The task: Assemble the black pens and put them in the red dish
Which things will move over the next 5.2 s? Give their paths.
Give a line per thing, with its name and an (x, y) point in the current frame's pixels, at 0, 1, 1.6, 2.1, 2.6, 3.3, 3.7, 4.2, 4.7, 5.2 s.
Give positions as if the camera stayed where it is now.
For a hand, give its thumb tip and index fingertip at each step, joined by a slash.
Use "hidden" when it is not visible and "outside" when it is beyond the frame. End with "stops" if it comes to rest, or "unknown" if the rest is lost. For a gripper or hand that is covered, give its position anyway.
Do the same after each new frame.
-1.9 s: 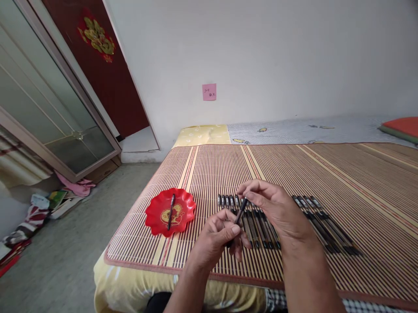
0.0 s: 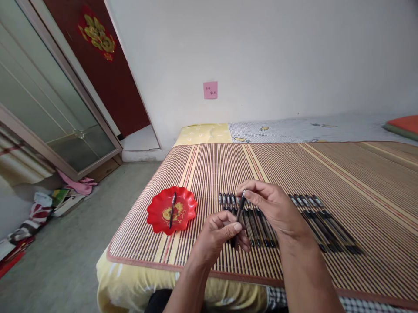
black pen: (238, 220) (196, 201) (194, 201) (194, 202) (202, 201) (221, 206) (222, 205) (221, 205) (219, 203) (175, 198)
pen cap: (221, 199) (221, 199) (215, 208) (211, 213) (222, 192) (238, 180) (234, 185) (227, 190) (222, 188) (177, 186)
left hand: (242, 222)/(238, 230) (201, 197)/(201, 202) (197, 197)/(198, 201) (199, 198)/(200, 201) (207, 201)/(204, 205) (224, 209)/(219, 213) (224, 209)/(220, 214) (223, 207)/(221, 214) (222, 205)/(217, 209) (178, 200)/(176, 203)
right hand: (241, 191)/(238, 195) (233, 195)/(221, 192) (221, 207)/(210, 206) (213, 213)/(212, 216) (222, 197)/(219, 189) (241, 181)/(241, 167) (237, 186)/(235, 172) (228, 194)/(223, 179) (221, 193)/(219, 175) (218, 199)/(213, 189)

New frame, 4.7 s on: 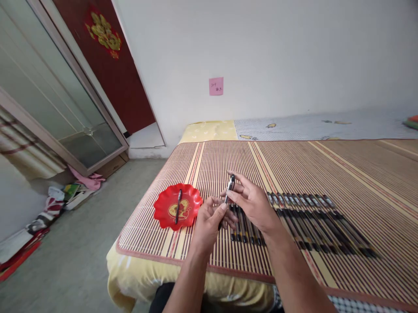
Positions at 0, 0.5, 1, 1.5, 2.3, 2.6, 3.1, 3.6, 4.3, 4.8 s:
black pen: (226, 200) (181, 194) (179, 200) (179, 202) (178, 203) (179, 204) (180, 206) stops
pen cap: (231, 184) (183, 182) (182, 192) (181, 196) (180, 197) (181, 198) (183, 197) stops
black pen: (233, 223) (233, 223) (233, 223) (233, 223) (233, 223) (233, 223) (233, 223) (233, 223) (226, 215) (217, 210)
left hand: (229, 202)/(224, 206) (184, 196)/(182, 199) (182, 203)/(181, 205) (180, 206)/(177, 204) (177, 210)/(175, 205) (178, 210)/(176, 207) (200, 200)/(197, 198) (230, 218)/(227, 203) (223, 221)/(223, 206) (213, 219)/(214, 201)
right hand: (228, 190)/(226, 172) (224, 196)/(220, 186) (224, 200)/(218, 193) (225, 200)/(221, 193) (230, 196)/(225, 189) (236, 193)/(230, 187) (245, 187)/(240, 182) (247, 186)/(242, 182) (241, 194)/(237, 196) (241, 194)/(239, 198)

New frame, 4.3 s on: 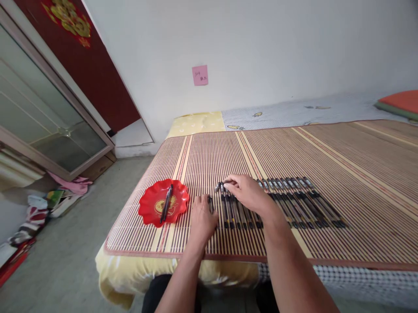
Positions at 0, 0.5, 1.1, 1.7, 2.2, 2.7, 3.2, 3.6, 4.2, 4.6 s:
black pen: (211, 206) (203, 202) (204, 202) (202, 200) (205, 198) (206, 195) (208, 197) (210, 199) (211, 202) (213, 203)
pen refill with silver tip: (222, 209) (222, 209) (222, 209) (221, 206) (218, 199) (221, 185) (241, 167) (239, 168) (232, 173) (228, 176)
left hand: (211, 212)/(211, 198) (201, 211)/(202, 194) (201, 209)/(203, 202) (204, 203)/(199, 189) (211, 202)/(205, 188) (214, 196)/(212, 191) (213, 196)/(216, 192) (216, 198)/(218, 194) (218, 199)/(220, 194) (219, 198)/(222, 195)
right hand: (225, 184)/(222, 187) (226, 184)/(224, 188) (224, 186)/(223, 190) (218, 187)/(218, 192) (208, 185)/(210, 188) (221, 176)/(222, 178) (247, 159)/(247, 161) (246, 160)/(244, 161) (237, 165)/(236, 166) (231, 170)/(231, 172)

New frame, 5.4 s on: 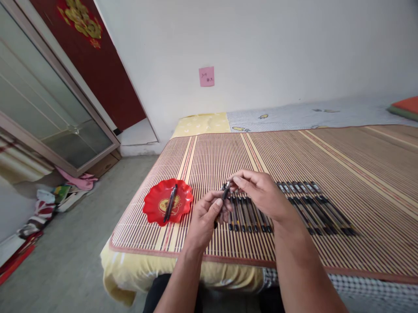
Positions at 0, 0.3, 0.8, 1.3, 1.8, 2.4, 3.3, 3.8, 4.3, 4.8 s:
black pen: (221, 204) (221, 205) (221, 208) (222, 208) (224, 208) (224, 208) (223, 208) (220, 202) (202, 194) (194, 193)
left hand: (224, 198)/(226, 195) (223, 198)/(226, 196) (227, 201)/(227, 196) (230, 202)/(222, 198) (231, 203)/(225, 198) (231, 202)/(225, 199) (231, 202)/(226, 199) (226, 199)/(222, 198) (207, 191)/(202, 191) (197, 189)/(194, 189)
right hand: (233, 178)/(229, 185) (229, 181)/(222, 183) (228, 184)/(227, 188) (228, 184)/(222, 186) (229, 181)/(224, 185) (229, 185)/(226, 187) (227, 187)/(226, 189) (222, 183)/(224, 188) (223, 183)/(213, 181) (225, 198)/(218, 203)

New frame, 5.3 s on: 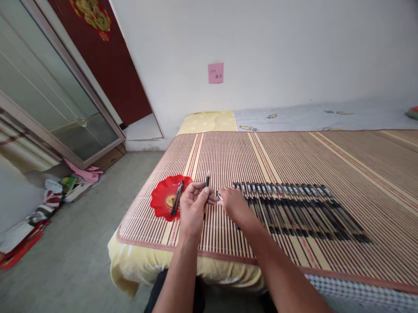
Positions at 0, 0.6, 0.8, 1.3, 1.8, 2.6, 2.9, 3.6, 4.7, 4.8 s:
black pen: (206, 191) (213, 193) (218, 194) (224, 195) (227, 196) (230, 197) (231, 197) (210, 187) (181, 197) (181, 197)
pen cap: (219, 196) (235, 176) (247, 168) (235, 179) (234, 182) (240, 177) (240, 177) (217, 172) (184, 187) (184, 187)
left hand: (210, 187)/(205, 186) (219, 190)/(215, 189) (224, 192)/(220, 191) (229, 195)/(223, 191) (232, 198)/(227, 190) (233, 196)/(231, 202) (235, 197)/(231, 202) (214, 190)/(209, 193) (176, 200)/(173, 202) (177, 202)/(173, 201)
right hand: (222, 199)/(219, 200) (233, 174)/(232, 174) (248, 165)/(243, 165) (235, 175)/(231, 175) (232, 182)/(234, 186) (237, 178)/(238, 181) (237, 177)/(237, 180) (234, 176)/(230, 171) (230, 184)/(227, 181) (230, 184)/(227, 181)

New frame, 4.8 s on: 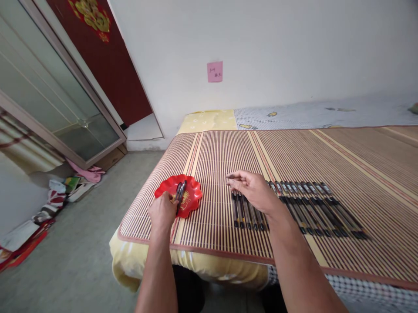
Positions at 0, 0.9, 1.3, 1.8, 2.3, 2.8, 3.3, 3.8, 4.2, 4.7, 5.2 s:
left hand: (176, 200)/(173, 199) (176, 198)/(173, 191) (176, 198)/(177, 192) (177, 200)/(177, 192) (182, 195)/(178, 192) (183, 197)/(180, 197) (179, 197)/(176, 197) (204, 191)/(204, 191) (235, 207)/(229, 194) (231, 209)/(232, 196) (230, 213)/(230, 197)
right hand: (227, 182)/(225, 179) (228, 182)/(225, 180) (226, 183)/(224, 181) (229, 182)/(226, 180) (242, 172)/(239, 171) (238, 175)/(235, 174) (237, 175)/(234, 174) (243, 172)/(241, 173) (244, 172)/(242, 172) (243, 173)/(242, 173) (246, 178)/(245, 182)

